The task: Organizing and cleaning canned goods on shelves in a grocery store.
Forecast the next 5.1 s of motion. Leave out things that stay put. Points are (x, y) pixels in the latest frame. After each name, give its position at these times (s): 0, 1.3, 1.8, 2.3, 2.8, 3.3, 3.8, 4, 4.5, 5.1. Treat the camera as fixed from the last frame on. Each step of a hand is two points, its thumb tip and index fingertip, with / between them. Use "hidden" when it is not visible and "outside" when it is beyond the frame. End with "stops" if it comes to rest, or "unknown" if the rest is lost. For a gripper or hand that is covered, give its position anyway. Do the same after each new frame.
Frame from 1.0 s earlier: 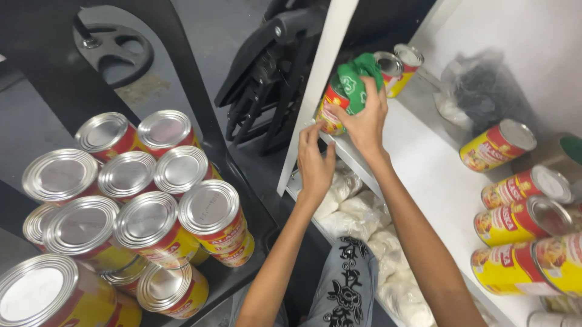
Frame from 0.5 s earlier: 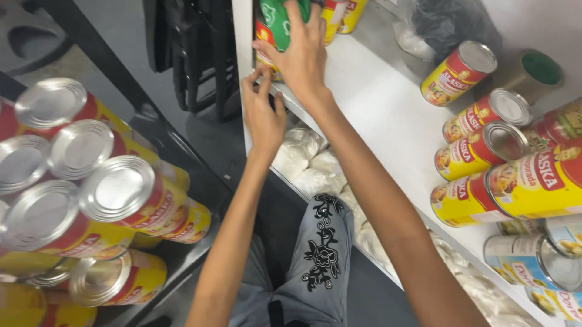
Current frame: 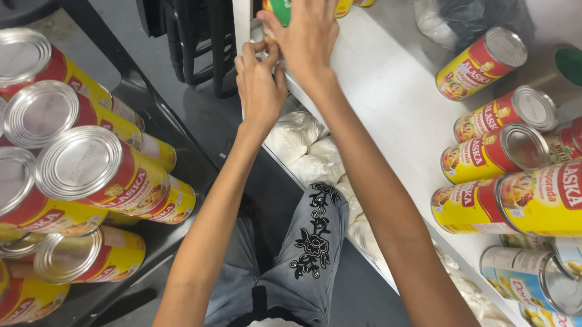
green patterned cloth: (280, 9) (333, 15) (369, 6) outside (345, 252) (443, 254) (332, 221) (300, 228) (314, 244) (322, 244)
red and yellow Alaska can: (271, 32) (270, 2) stops
red and yellow Alaska can: (479, 64) (479, 64) (479, 64) (479, 64) (483, 54) (502, 102) (289, 250) (272, 271) (267, 238) (266, 257)
right hand: (258, 9)/outside (327, 15)/outside (359, 15)/outside (387, 10)/outside (357, 244)/(353, 236) (427, 264)/(454, 233) (330, 241)/(328, 216) (292, 251)/(285, 218) (292, 265)/(303, 235) (311, 252)/(310, 236)

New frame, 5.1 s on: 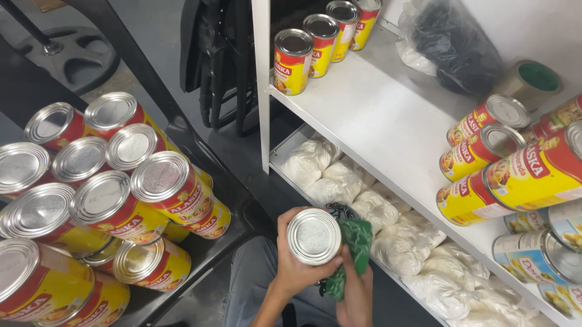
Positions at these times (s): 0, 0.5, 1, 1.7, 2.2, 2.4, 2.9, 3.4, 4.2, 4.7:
green patterned cloth: (353, 250) (339, 226) (351, 208) (429, 114) (421, 121) (419, 131) (413, 110) (398, 61) (386, 63) (370, 207)
red and yellow Alaska can: (314, 239) (299, 247) (325, 250) (398, 116) (392, 118) (389, 120) (389, 104) (383, 50) (390, 30) (390, 30)
red and yellow Alaska evaporada can: (541, 171) (541, 171) (541, 171) (541, 171) (541, 171) (541, 171) (541, 171) (541, 171) (541, 171) (574, 158)
left hand: (340, 258)/(305, 210) (315, 276)/(306, 210) (291, 248)/(292, 176) (373, 137)/(379, 95) (375, 134)/(370, 115) (369, 127)/(367, 120) (370, 131)/(372, 118) (368, 92)/(370, 63) (483, 102)/(474, 48) (556, 202)/(550, 128)
right hand: (344, 257)/(340, 244) (332, 272)/(329, 229) (329, 287)/(336, 224) (371, 138)/(422, 105) (375, 139)/(421, 112) (390, 149)/(420, 131) (370, 112)/(411, 111) (369, 60)/(397, 65) (383, 75)/(398, 73) (375, 224)/(377, 209)

